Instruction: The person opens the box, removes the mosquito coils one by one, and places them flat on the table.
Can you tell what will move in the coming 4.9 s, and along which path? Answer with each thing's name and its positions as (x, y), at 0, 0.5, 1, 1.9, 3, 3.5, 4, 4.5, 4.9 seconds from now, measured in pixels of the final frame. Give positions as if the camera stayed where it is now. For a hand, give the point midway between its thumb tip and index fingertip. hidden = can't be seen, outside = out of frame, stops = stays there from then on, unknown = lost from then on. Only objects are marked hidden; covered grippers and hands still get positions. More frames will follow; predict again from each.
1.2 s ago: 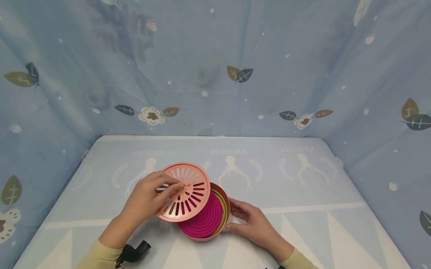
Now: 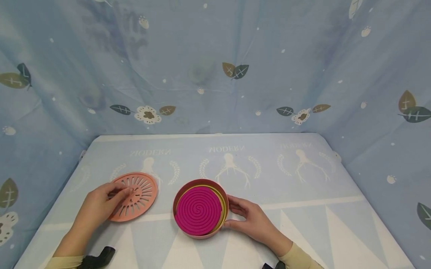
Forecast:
left hand: (127, 190) (127, 192) (141, 189) (177, 209) (181, 210) stops
right hand: (223, 210) (223, 210) (223, 210) (223, 209) (225, 204) (210, 192) (207, 195) (210, 193) (212, 193)

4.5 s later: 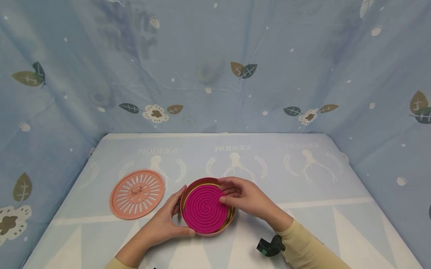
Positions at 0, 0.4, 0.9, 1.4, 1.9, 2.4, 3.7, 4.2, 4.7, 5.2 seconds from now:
magenta mosquito coil: (206, 209) (207, 210) (209, 212) (210, 214) (211, 212) (221, 198) (243, 166) (244, 158) (244, 153) (240, 152)
right hand: (217, 191) (219, 192) (220, 198) (221, 202) (224, 198) (232, 187) (254, 160) (255, 153) (254, 148) (249, 147)

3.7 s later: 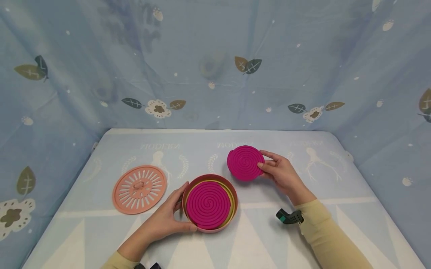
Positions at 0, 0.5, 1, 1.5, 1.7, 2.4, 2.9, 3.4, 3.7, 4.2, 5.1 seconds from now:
magenta mosquito coil: (246, 164) (247, 156) (247, 151) (243, 149) (242, 148) stops
right hand: (257, 158) (258, 151) (257, 146) (252, 144) (251, 144) (250, 143) (257, 143) (255, 143) (256, 142) (255, 143) (250, 155)

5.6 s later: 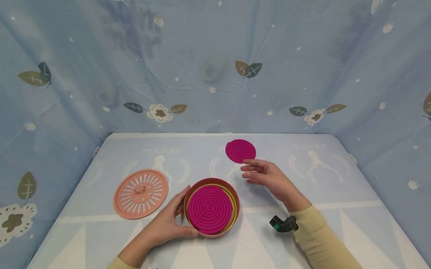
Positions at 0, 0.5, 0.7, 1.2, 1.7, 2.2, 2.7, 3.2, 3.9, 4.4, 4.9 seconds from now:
right hand: (242, 168) (234, 176) (231, 180) (225, 184) (221, 187) (217, 192) (218, 191) (219, 189) (220, 189) (221, 190) (222, 194)

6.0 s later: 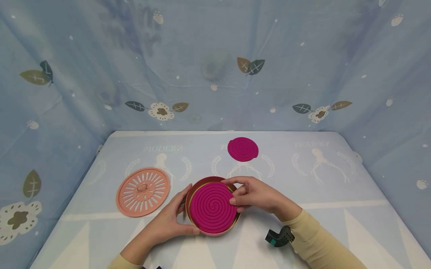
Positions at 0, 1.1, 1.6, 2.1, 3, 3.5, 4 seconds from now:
magenta mosquito coil: (213, 206) (221, 191) (231, 182) (241, 174) (254, 159) (260, 154) (267, 150)
right hand: (224, 195) (233, 182) (244, 175) (254, 168) (267, 156) (273, 152) (281, 148)

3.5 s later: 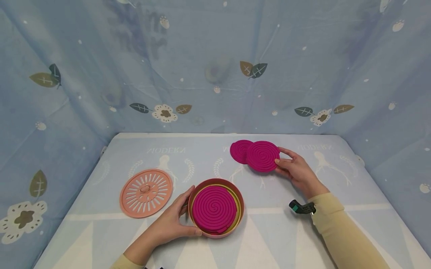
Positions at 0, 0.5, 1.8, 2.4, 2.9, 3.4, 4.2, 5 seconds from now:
magenta mosquito coil: (263, 156) (269, 152) (278, 151) stops
right hand: (275, 154) (283, 151) (291, 150) (293, 151) (296, 152) (296, 152) (296, 152) (289, 155)

